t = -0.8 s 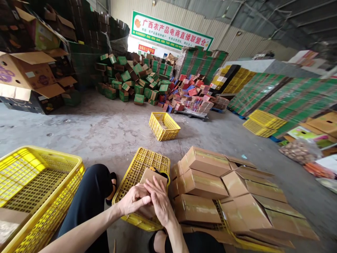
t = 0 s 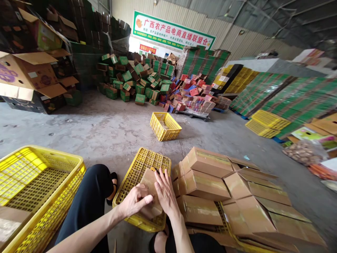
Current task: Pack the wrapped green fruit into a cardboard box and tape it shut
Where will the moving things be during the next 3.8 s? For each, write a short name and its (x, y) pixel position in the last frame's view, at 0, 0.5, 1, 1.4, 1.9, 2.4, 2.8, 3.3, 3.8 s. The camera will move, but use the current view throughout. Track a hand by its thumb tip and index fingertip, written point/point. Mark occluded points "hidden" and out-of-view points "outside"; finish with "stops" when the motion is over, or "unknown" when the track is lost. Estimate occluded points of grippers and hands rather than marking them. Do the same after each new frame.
right hand: (155, 182)/(155, 171) (152, 209)/(159, 190) (152, 212)/(158, 197) (161, 206)/(163, 192) (152, 201)/(157, 189) (153, 205)/(156, 192) (150, 211)/(155, 196) (152, 213)/(151, 200) (149, 189)/(147, 177)

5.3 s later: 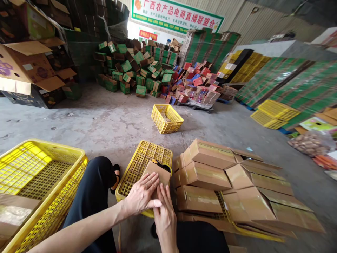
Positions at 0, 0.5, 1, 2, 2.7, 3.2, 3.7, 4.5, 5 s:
left hand: (161, 207)/(161, 180) (158, 209)/(161, 185) (156, 206)/(159, 181) (155, 207)/(159, 187) (149, 194)/(156, 183) (154, 187)/(156, 181) (155, 202)/(160, 183) (145, 203)/(152, 190) (146, 200)/(151, 183)
right hand: (155, 200)/(158, 185) (156, 204)/(158, 191) (155, 196)/(163, 183) (160, 198)/(161, 185) (152, 174)/(155, 163) (153, 194)/(154, 178) (148, 204)/(153, 189) (140, 184)/(137, 172) (167, 176)/(170, 167)

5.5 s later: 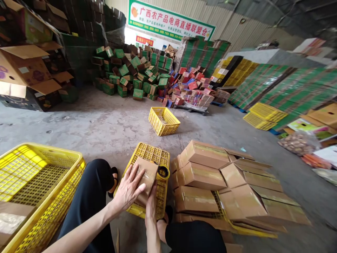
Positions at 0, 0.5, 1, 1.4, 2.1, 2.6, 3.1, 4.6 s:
small taped brown cardboard box: (143, 180) (150, 182) (153, 191) stops
left hand: (144, 185)/(145, 170) (155, 198)/(158, 180) (131, 181)/(135, 174) (139, 196)/(139, 182) (145, 188)/(142, 174) (154, 211)/(155, 190) (139, 197)/(139, 182) (138, 196)/(140, 182)
right hand: (155, 186)/(153, 178) (160, 183)/(163, 173) (134, 186)/(136, 176) (140, 196)/(141, 185) (159, 199)/(165, 192) (149, 206)/(151, 193) (155, 213)/(160, 202) (154, 211)/(159, 199)

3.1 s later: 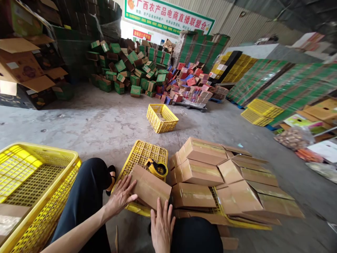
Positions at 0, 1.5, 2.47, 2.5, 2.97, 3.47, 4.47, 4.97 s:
left hand: (136, 195)/(136, 180) (136, 193)/(137, 180) (136, 196)/(137, 182) (135, 195)/(136, 181) (137, 196)/(138, 183) (138, 195)/(137, 181) (150, 194)/(146, 180) (145, 198)/(146, 183)
right hand: (152, 210)/(158, 199) (152, 208)/(157, 196) (151, 211)/(156, 199) (152, 212)/(157, 199) (136, 199)/(141, 188) (140, 186)/(140, 175) (153, 196)/(159, 187) (144, 206)/(149, 193)

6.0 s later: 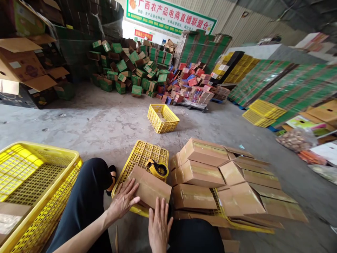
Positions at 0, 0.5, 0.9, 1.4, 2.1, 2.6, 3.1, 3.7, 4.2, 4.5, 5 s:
small taped brown cardboard box: (148, 190) (148, 189) (148, 187) (150, 185) (148, 187) (150, 188) (151, 188) (155, 192) (155, 191) (151, 190) (151, 190)
left hand: (138, 198)/(139, 184) (145, 196)/(144, 184) (148, 194)/(149, 182) (143, 178)/(140, 167) (147, 189)/(148, 177) (140, 178)/(138, 167) (138, 177)/(141, 171) (143, 181)/(142, 172) (145, 183)/(143, 170) (158, 204)/(156, 187) (159, 215)/(159, 194)
right hand: (151, 209)/(157, 198) (147, 204)/(155, 195) (143, 200)/(147, 188) (153, 194)/(163, 189) (142, 196)/(148, 185) (135, 193)/(145, 183) (125, 184)/(128, 171) (142, 189)/(145, 179) (161, 201)/(168, 194) (168, 202)/(172, 195) (162, 203)/(167, 196)

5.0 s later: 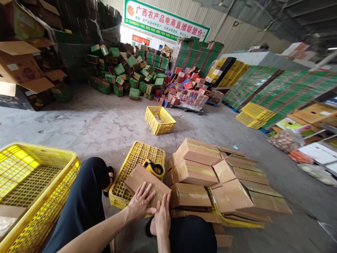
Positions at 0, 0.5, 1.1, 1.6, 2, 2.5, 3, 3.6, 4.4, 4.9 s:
small taped brown cardboard box: (148, 188) (144, 187) (144, 184) (146, 184) (144, 183) (143, 185) (143, 184) (143, 185) (142, 182) (142, 180)
left hand: (156, 211)/(155, 192) (152, 207)/(151, 190) (151, 201)/(152, 186) (136, 183)/(138, 173) (144, 189)/(141, 177) (143, 197)/(144, 183) (131, 185)/(132, 175) (138, 194)/(141, 182) (139, 180)/(138, 172) (137, 183)/(139, 171)
right hand: (159, 201)/(164, 194) (153, 199)/(161, 191) (154, 191)/(163, 186) (154, 192)/(165, 186) (147, 198)/(162, 187) (143, 199)/(145, 187) (147, 201)/(154, 191) (138, 198)/(142, 186) (149, 185)/(156, 180) (147, 184)/(154, 176)

